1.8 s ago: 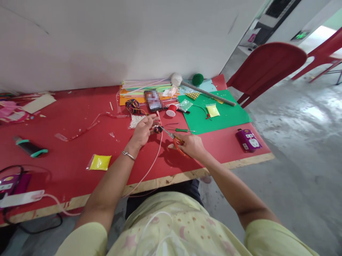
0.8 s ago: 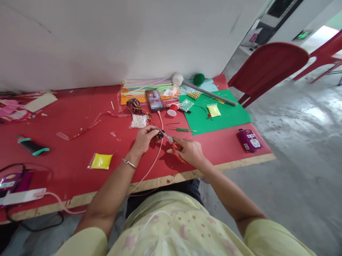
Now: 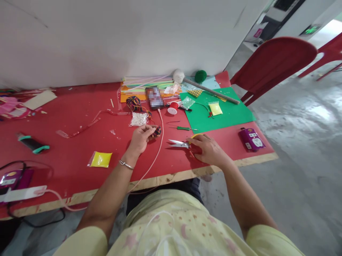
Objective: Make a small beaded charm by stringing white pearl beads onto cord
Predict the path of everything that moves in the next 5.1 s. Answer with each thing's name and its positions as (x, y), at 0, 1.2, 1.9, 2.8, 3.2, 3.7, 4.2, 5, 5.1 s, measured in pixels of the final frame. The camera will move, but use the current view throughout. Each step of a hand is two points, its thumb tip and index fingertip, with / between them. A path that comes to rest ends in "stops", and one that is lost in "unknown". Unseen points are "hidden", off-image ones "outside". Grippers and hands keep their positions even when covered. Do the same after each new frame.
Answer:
scissors with yellow and red handles: (188, 145) (190, 145) (190, 145) (190, 145) (190, 145) (188, 145) (195, 147) stops
charm of white pearls and dark beads: (157, 132) (161, 130) (158, 132) (150, 132) (148, 132) (147, 134) (153, 136) (153, 143) (156, 143)
left hand: (156, 129)/(153, 131) (161, 134)/(159, 125) (162, 138)/(160, 124) (154, 136)/(152, 125) (151, 137)/(150, 125) (148, 141)/(147, 124) (154, 141)/(154, 128) (148, 137)/(149, 144) (154, 139)/(149, 145)
right hand: (192, 152)/(187, 140) (158, 138)/(160, 124) (164, 133)/(163, 136) (159, 132)/(160, 136) (182, 141)/(179, 139) (202, 152)/(191, 142) (163, 140)/(159, 137) (163, 136)/(162, 140) (164, 137)/(163, 141)

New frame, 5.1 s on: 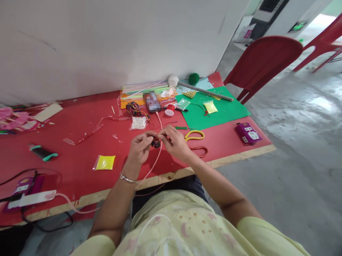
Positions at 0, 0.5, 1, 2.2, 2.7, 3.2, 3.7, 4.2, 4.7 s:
scissors with yellow and red handles: (189, 142) (184, 143) (189, 143) (174, 142) (182, 145) (187, 143) (187, 143) (187, 143) (178, 144)
left hand: (152, 138)/(149, 144) (153, 133)/(154, 135) (153, 138)/(152, 130) (155, 136)/(156, 136) (152, 133)/(152, 134) (154, 134)/(153, 134) (150, 132)/(150, 135) (154, 133)/(153, 136) (157, 137)/(157, 136)
right hand: (161, 135)/(160, 139) (188, 147)/(180, 138) (197, 150)/(190, 135) (170, 152)/(169, 136) (186, 151)/(180, 140) (158, 134)/(158, 138) (158, 132)/(158, 137) (160, 132)/(160, 138) (174, 141)/(170, 134)

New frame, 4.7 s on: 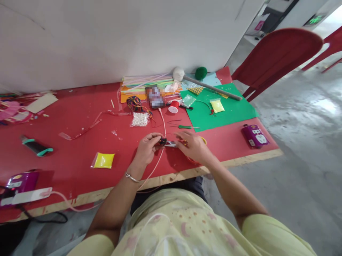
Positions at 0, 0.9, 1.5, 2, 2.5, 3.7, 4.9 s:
scissors with yellow and red handles: (183, 145) (190, 148) (179, 143) stops
charm of white pearls and dark beads: (162, 142) (157, 136) (164, 144) stops
left hand: (161, 136)/(161, 135) (155, 133)/(154, 132) (163, 139)/(163, 138) (162, 138)/(161, 138) (161, 137)/(161, 138) (160, 137)/(160, 137) (162, 138)/(162, 139)
right hand: (179, 141)/(174, 134) (186, 159)/(187, 139) (175, 154)/(175, 134) (177, 155)/(176, 135) (176, 152)/(176, 135) stops

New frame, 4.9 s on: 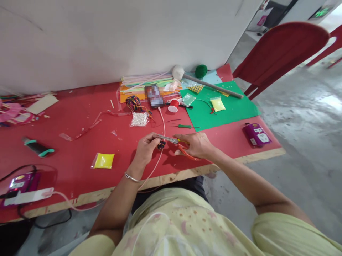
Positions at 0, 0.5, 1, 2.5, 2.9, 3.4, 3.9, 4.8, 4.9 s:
charm of white pearls and dark beads: (160, 144) (160, 145) (161, 144) (157, 139) (160, 139) (164, 138) stops
left hand: (160, 138)/(161, 139) (160, 139)/(161, 139) (160, 139)/(161, 139) (158, 132)/(157, 131) (161, 132)/(159, 131) (165, 131)/(162, 131) (163, 132)/(162, 133) stops
right hand: (175, 153)/(175, 136) (174, 154)/(175, 134) (174, 153)/(174, 135) (174, 148)/(172, 130) (178, 146)/(175, 129) (180, 149)/(178, 129) (179, 151)/(177, 133) (180, 151)/(179, 136) (180, 151)/(180, 142)

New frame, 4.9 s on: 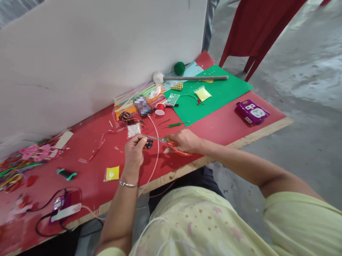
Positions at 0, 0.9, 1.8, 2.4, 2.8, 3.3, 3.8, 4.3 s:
right hand: (165, 150)/(168, 142) (164, 150)/(165, 136) (165, 150)/(164, 134) (165, 147)/(162, 132) (160, 149)/(160, 129) (162, 150)/(160, 131) (163, 150)/(162, 134) (165, 147)/(163, 132)

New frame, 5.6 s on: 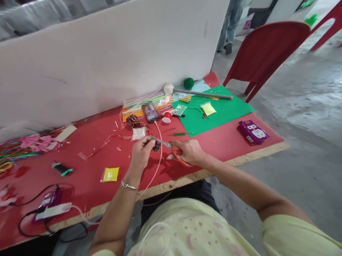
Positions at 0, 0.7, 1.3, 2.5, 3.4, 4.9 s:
scissors with yellow and red handles: (173, 147) (173, 146) (196, 132) (210, 130) stops
charm of white pearls and dark beads: (156, 146) (158, 148) (154, 144) (158, 138) (157, 132) (159, 128)
left hand: (155, 141)/(156, 142) (157, 142)/(157, 144) (152, 140)/(152, 140) (154, 133)/(152, 130) (158, 136)/(152, 123) (157, 132)/(151, 121)
right hand: (169, 156)/(170, 142) (169, 156)/(169, 140) (194, 136)/(197, 130) (154, 145)/(155, 136) (164, 133)/(159, 130) (162, 135)/(161, 130)

